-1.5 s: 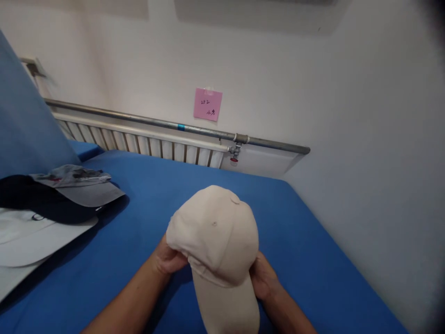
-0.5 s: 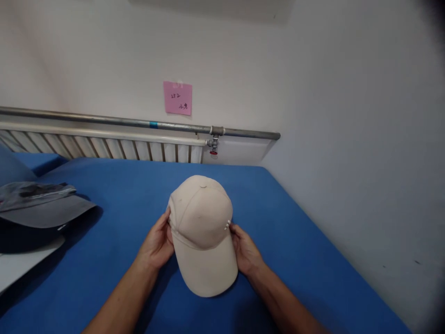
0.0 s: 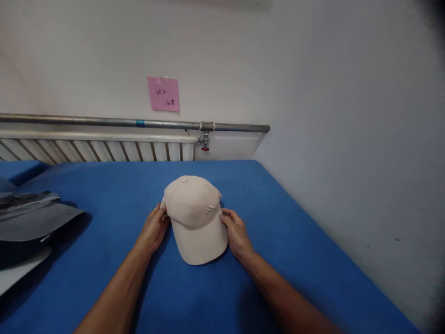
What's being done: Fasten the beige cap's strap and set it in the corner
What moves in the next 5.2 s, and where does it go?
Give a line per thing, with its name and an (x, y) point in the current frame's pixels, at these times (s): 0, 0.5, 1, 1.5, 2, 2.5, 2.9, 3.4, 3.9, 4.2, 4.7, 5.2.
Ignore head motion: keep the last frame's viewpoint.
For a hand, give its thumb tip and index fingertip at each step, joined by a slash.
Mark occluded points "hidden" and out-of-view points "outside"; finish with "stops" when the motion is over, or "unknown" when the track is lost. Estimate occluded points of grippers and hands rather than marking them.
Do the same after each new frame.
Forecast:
left hand: (168, 204)/(168, 197) (164, 208)/(165, 201) (169, 204)/(169, 199) (175, 211)/(170, 197) (183, 218)/(172, 199) (187, 234)/(170, 224) (187, 236)/(170, 228) (187, 236)/(168, 230) (186, 235)/(168, 232) (170, 219)/(163, 218) (171, 224)/(168, 225) (176, 225)/(171, 225)
right hand: (220, 215)/(219, 211) (221, 222)/(219, 215) (218, 202)/(215, 195) (215, 205)/(213, 197) (214, 216)/(212, 203) (208, 241)/(214, 226) (206, 242)/(212, 226) (202, 243)/(207, 227) (203, 241)/(207, 227) (217, 226)/(216, 221) (216, 246)/(218, 251) (207, 267)/(200, 258)

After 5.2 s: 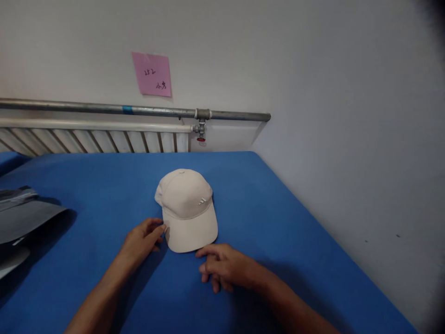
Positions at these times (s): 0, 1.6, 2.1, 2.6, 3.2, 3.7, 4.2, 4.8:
beige baseball cap: (186, 208) (249, 149) (257, 157) stops
gray baseball cap: (25, 212) (25, 212) (25, 212) (25, 212) (25, 212) (32, 200) (215, 234) (211, 246)
right hand: (200, 268)/(194, 257) (258, 165)/(255, 165) (268, 169)/(265, 170) (263, 181)/(263, 182) (219, 208)/(220, 204) (218, 208)/(217, 207) unknown

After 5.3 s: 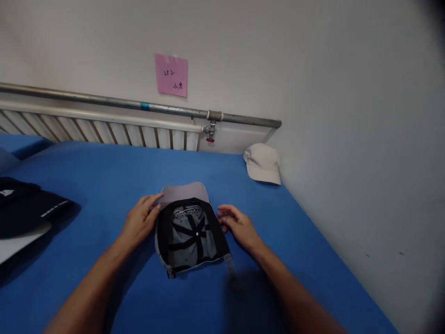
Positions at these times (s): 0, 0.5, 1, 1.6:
gray baseball cap: (189, 230) (187, 232) (180, 224) (186, 215)
left hand: (161, 204)/(167, 195) (164, 268)/(179, 259) (171, 239)/(174, 240) (177, 224)/(179, 223)
right hand: (222, 219)/(218, 210) (224, 272)/(213, 266) (201, 212)/(194, 213) (195, 222)/(194, 226)

